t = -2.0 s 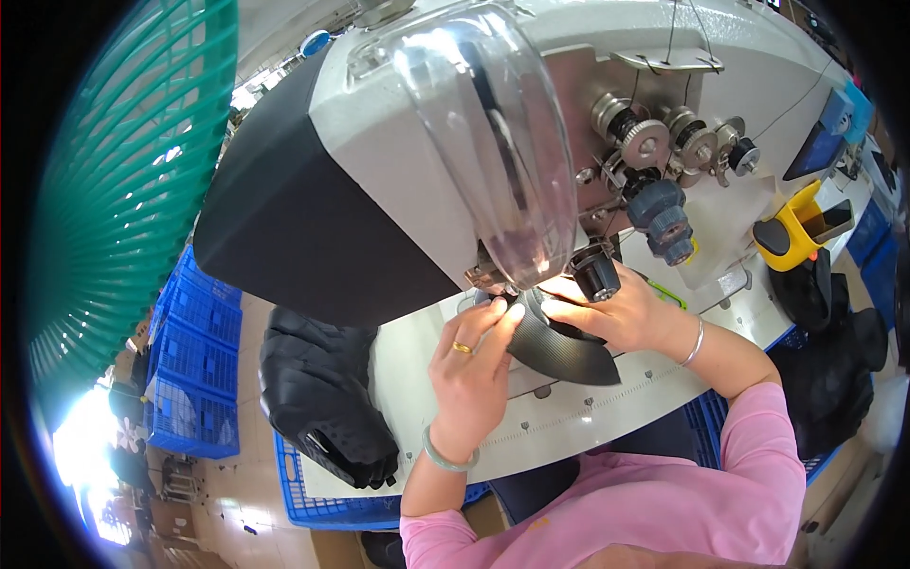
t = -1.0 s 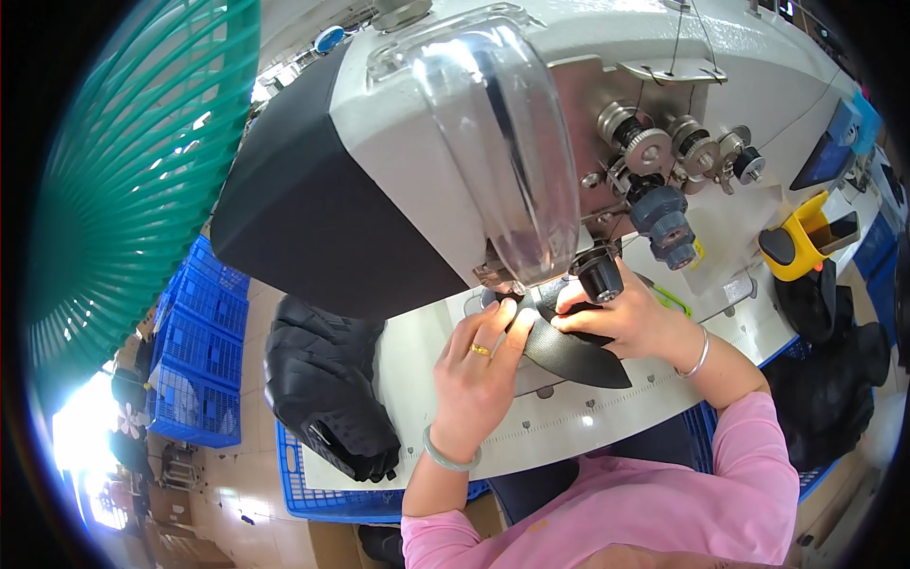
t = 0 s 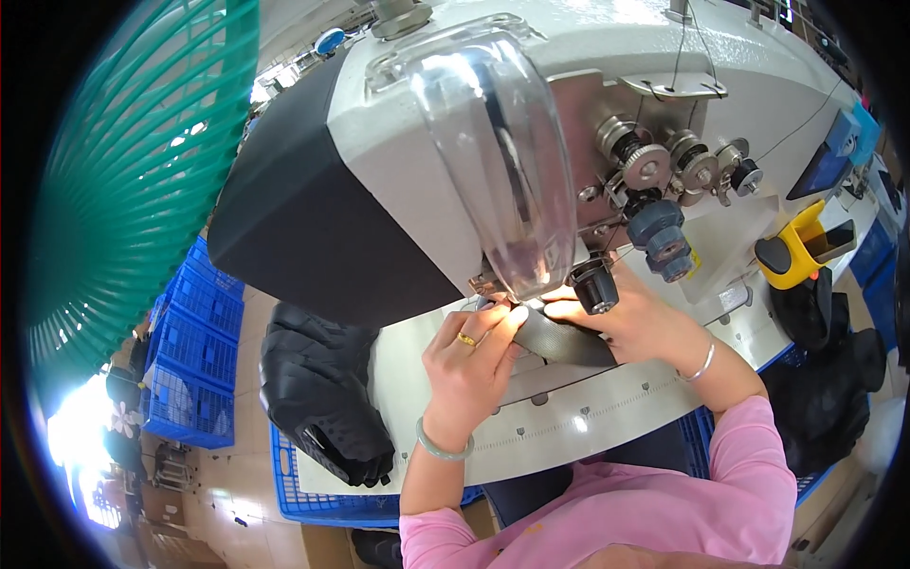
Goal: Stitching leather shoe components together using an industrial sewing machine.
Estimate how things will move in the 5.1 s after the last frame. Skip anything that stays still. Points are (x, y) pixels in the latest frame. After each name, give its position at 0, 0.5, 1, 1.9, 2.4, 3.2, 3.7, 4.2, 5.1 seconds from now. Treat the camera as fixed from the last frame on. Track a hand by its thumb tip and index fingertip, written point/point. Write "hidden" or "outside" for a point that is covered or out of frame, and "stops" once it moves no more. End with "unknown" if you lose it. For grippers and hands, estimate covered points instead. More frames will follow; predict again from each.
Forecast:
curved black leather strip: (560, 339) (539, 350) (540, 348) (542, 349) (542, 350) (541, 344) (491, 321) (515, 395) (579, 384)
green-handled thread snips: (664, 305) (664, 305) (664, 305) (664, 305) (664, 305) (664, 305) (650, 299) (638, 293) (539, 306)
left hand: (506, 343)/(517, 316) (526, 336)/(515, 316) (536, 345)/(512, 314) (533, 343)/(511, 313) (524, 343)/(512, 313) (513, 338)/(511, 312) (512, 350)/(511, 331) (531, 392)/(519, 392) (541, 359)/(547, 352)
right hand: (585, 331)/(559, 316) (788, 217)/(824, 177) (790, 212)/(817, 169) (797, 219)/(824, 176) (806, 224)/(831, 181) (800, 235)/(821, 187) (574, 273)/(558, 249) (641, 304)/(646, 288) (571, 326)/(564, 317)

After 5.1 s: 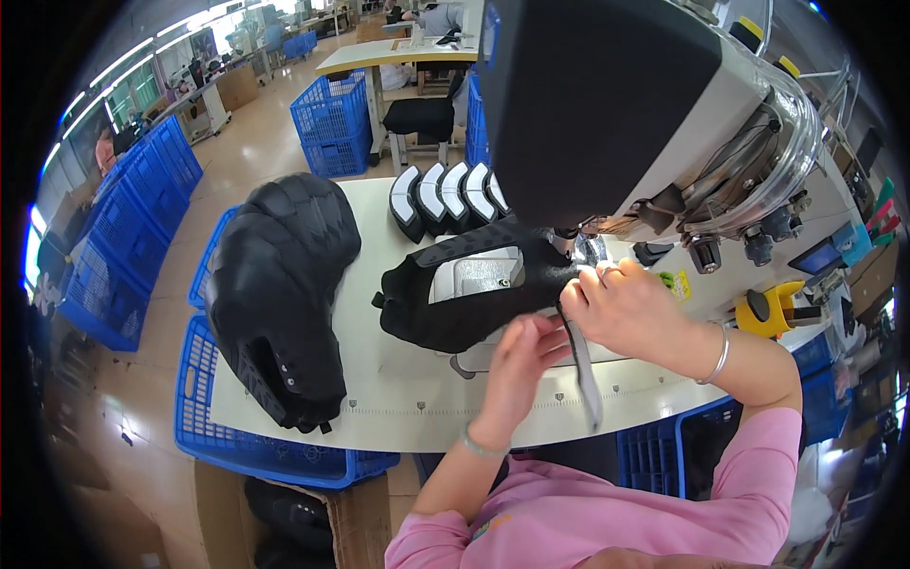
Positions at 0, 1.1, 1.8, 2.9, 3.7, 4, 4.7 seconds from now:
curved black leather strip: (582, 363) (522, 413) (538, 417) (425, 372) hidden hidden hidden
black shoe upper: (476, 292) (476, 292) (476, 292) (476, 292) (481, 315) (416, 322) (433, 329)
green-handled thread snips: (580, 273) (557, 327) (546, 331) (605, 329) (616, 270) hidden hidden
left hand: (548, 330)/(553, 325) (529, 372)/(522, 389) (543, 383)/(537, 398) (424, 357)/(413, 351) (446, 353)/(407, 374) (403, 337)/(376, 372) (551, 297)/(534, 249)
right hand: (588, 305)/(590, 293) (566, 336)/(584, 312) (568, 331)/(581, 317) (586, 337)/(595, 321) (611, 274)/(624, 277) (602, 277)/(617, 279) (589, 273)/(595, 260)

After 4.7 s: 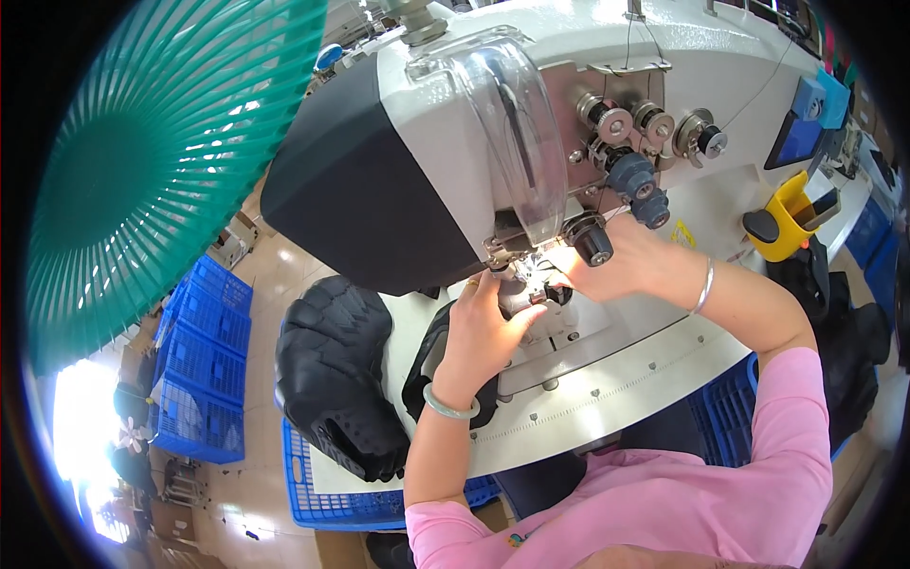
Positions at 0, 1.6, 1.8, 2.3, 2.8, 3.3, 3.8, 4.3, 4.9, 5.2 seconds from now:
green-handled thread snips: hidden hidden (728, 340) hidden hidden hidden (598, 331) (757, 246) (750, 187) (752, 194)
empty metal bobbin: hidden hidden hidden hidden hidden (549, 266) (570, 341) (726, 227) (731, 158) (724, 158)
rounded metal bobbin cover: (515, 296) (477, 322) stops
left hand: (540, 312)/(509, 276) (518, 416)/(496, 430) (551, 426)/(524, 438) (680, 454)/(684, 409) (656, 415)/(664, 401) (651, 412)/(657, 403) (550, 345)/(588, 317) (658, 269)/(676, 257) (684, 138)/(686, 149) (688, 303)/(687, 300)
right hand: (570, 275)/(573, 260) (846, 372)/(847, 369) (715, 373)/(716, 362) (563, 273)/(578, 258) (568, 276)/(571, 264) (559, 267)/(562, 259) (579, 341)/(571, 322) (705, 248)/(705, 215) (708, 169)/(718, 142) (700, 170)/(714, 139)

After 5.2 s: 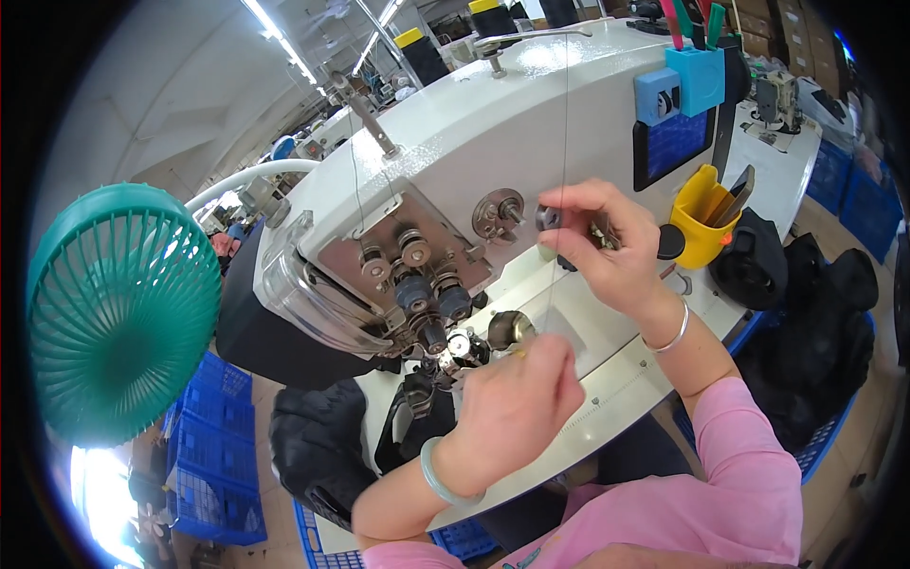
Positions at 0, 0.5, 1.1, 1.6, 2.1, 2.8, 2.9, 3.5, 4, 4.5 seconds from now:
green-handled thread snips: (604, 233) (571, 226) (605, 181) (585, 134) (587, 181) (588, 143) (549, 247) (582, 251) (570, 283) (589, 387)
empty metal bobbin: (547, 218) (515, 216) stops
left hand: (557, 356)/(548, 356) (542, 357)/(556, 335) (573, 326)/(582, 324) (501, 322)/(522, 349) (488, 328)/(510, 351) (479, 339)/(500, 370) (479, 344)/(499, 378) (444, 437)/(469, 468) (466, 445)/(487, 468) (505, 452)/(512, 424)
right hand: (542, 231)/(546, 197) (521, 231)/(526, 202) (559, 205)/(564, 200) (558, 143)/(574, 123) (567, 197)/(567, 195) (558, 218)/(550, 215) (560, 235)/(557, 232) (554, 245)/(525, 211) (540, 302)/(545, 273) (586, 385)/(573, 376)

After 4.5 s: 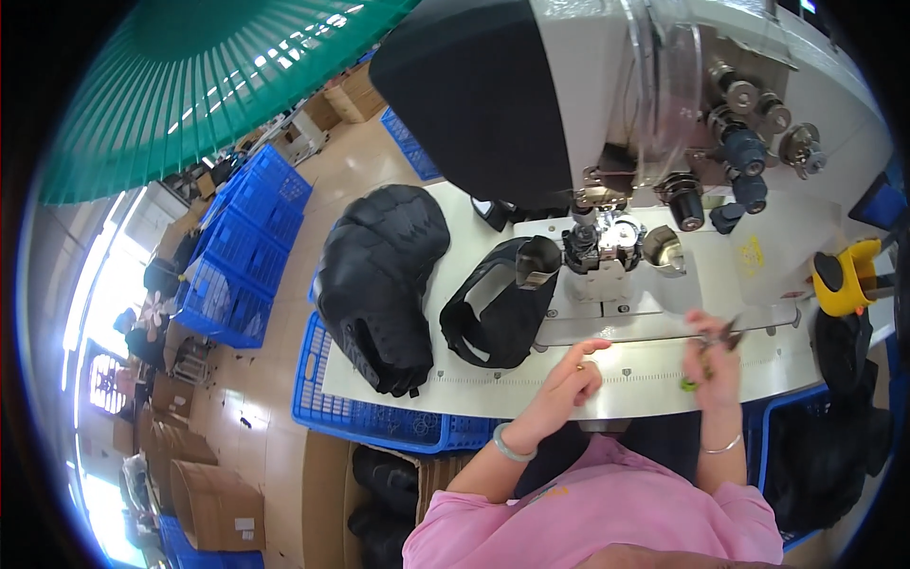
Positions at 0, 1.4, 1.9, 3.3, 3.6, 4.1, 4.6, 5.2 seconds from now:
green-handled thread snips: (710, 353) (645, 348) hidden (617, 361) (526, 251) (530, 229) (610, 322) (716, 356)
bobbin of black thread: hidden (607, 375) (602, 372) (622, 236) (622, 236) hidden hidden hidden
rounded metal bobbin cover: (663, 249) (663, 249) (663, 249) (663, 249) (658, 244) (627, 240) stops
left hand: (591, 371)/(609, 345) (598, 370)/(604, 360) (597, 373)/(567, 374) (604, 372)/(617, 351) (529, 265)/(513, 245) (538, 239)/(521, 218) (591, 292)/(585, 289) (587, 237)/(577, 225)
right hand: (710, 349)/(700, 332) (613, 351)/(625, 346) (625, 361)/(640, 350) (625, 342)/(623, 299) (643, 302)/(669, 247) (588, 438)/(581, 403) (618, 328)/(585, 300) (724, 330)/(699, 358)

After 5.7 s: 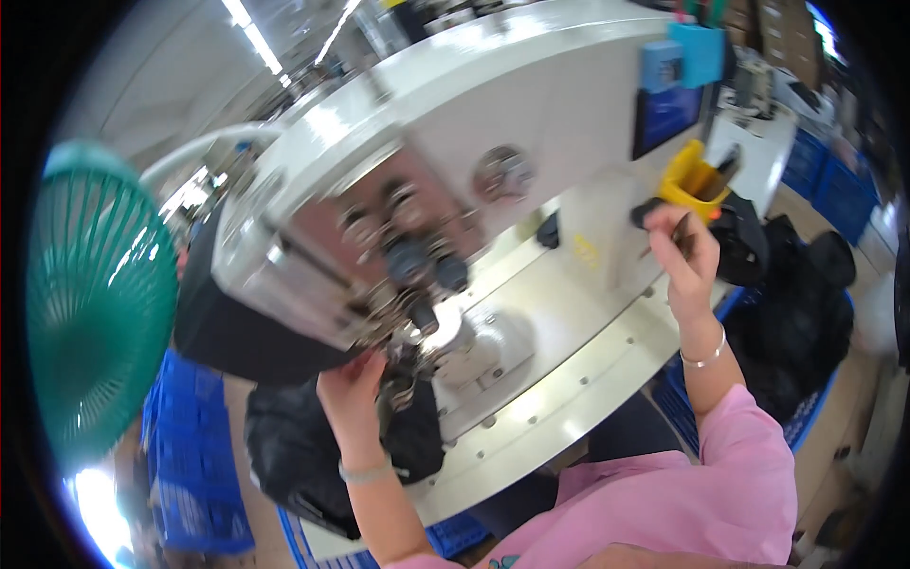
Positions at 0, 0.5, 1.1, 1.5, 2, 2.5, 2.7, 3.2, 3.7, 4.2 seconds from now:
green-handled thread snips: (682, 232) (722, 92) (554, 431) (543, 395) (542, 375) (499, 411) (518, 423) (641, 309) stops
bobbin of black thread: hidden (668, 70) (515, 411) (505, 417) (485, 425) (470, 431) (378, 376) (410, 350) hidden hidden
left hand: (385, 358)/(374, 346) (520, 421)/(514, 415) (508, 415)/(518, 398) (502, 421)/(502, 398) (478, 426)/(465, 438) (469, 434)/(454, 424) (391, 378)/(380, 367) (410, 346)/(404, 346) (375, 357)/(380, 365) (411, 421)/(393, 403)
right hand: (655, 231)/(654, 219) (668, 83)/(676, 72) (540, 420)/(522, 410) (527, 401)/(525, 390) (525, 392)/(529, 381) (503, 422)/(513, 407) (520, 431)/(515, 411) (631, 318)/(635, 306) (638, 316)/(644, 295) (640, 317)/(642, 294)

